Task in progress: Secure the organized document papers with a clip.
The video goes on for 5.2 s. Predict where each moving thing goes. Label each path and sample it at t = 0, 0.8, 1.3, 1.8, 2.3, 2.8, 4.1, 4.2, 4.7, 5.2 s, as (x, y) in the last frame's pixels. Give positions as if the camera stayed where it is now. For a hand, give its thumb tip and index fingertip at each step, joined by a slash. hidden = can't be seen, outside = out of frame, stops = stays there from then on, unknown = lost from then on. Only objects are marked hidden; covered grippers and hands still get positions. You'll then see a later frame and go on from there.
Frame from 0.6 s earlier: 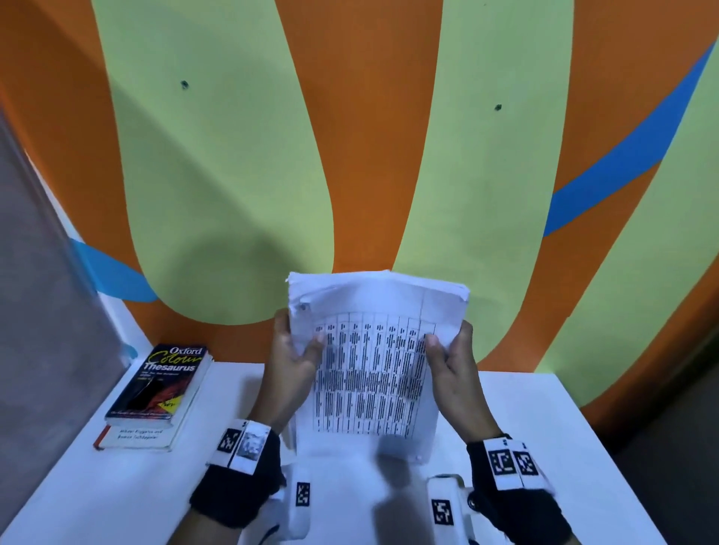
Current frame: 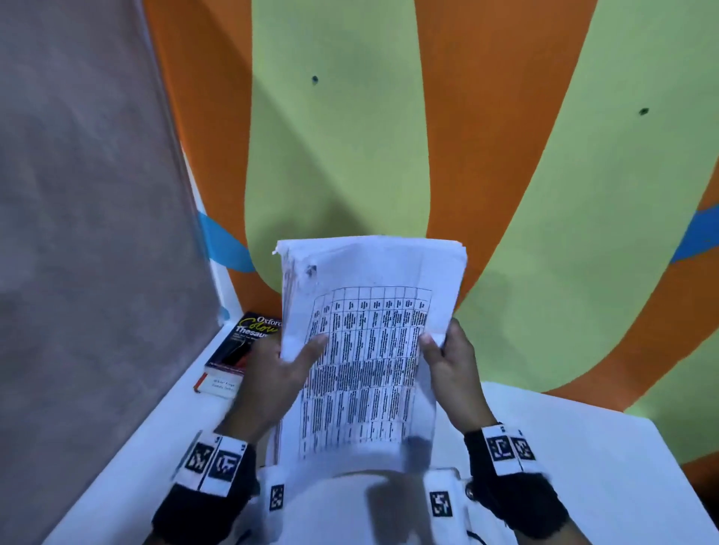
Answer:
stack of printed papers: (365, 354) (121, 261) (187, 267) (381, 350) (465, 354) (479, 387) (475, 388) (476, 391) (459, 390) (468, 399)
black binder clip: hidden hidden (298, 341) (443, 332) (549, 358) (524, 394) (508, 305) (506, 308) (519, 314) (514, 318)
left hand: (328, 335)/(311, 372) (64, 260)/(70, 258) (146, 263)/(151, 263) (344, 319)/(329, 336) (425, 337)/(409, 349) (451, 322)/(439, 337) (467, 327)/(464, 329) (466, 328)/(466, 331) (451, 320)/(440, 329) (440, 318)/(437, 325)
right hand: (420, 332)/(418, 322) (238, 334)/(248, 354) (319, 353)/(330, 351) (465, 368)/(467, 370) (528, 394)/(532, 397) (510, 426)/(514, 429) (531, 308)/(515, 319) (530, 311)/(514, 321) (505, 337)/(493, 300) (476, 367)/(476, 253)

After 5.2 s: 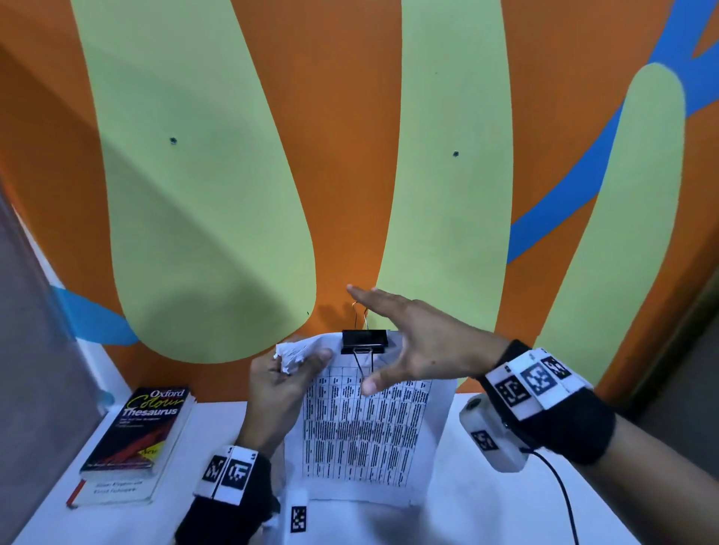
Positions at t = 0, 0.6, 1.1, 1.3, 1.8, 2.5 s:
stack of printed papers: (365, 421) (350, 409) (352, 409) (351, 394) (357, 472) (350, 494)
black binder clip: (364, 342) (344, 322) (347, 325) (348, 308) (352, 346) (342, 404)
left hand: (329, 350)/(329, 358) (313, 334)/(302, 348) (326, 385)/(289, 410) (319, 380)/(292, 396) (308, 510)/(308, 504) (286, 517)/(282, 487)
right hand: (362, 390)/(350, 284) (416, 349)/(424, 336) (401, 399)/(408, 374) (408, 397)/(411, 378) (417, 497)/(425, 487) (422, 505)/(423, 490)

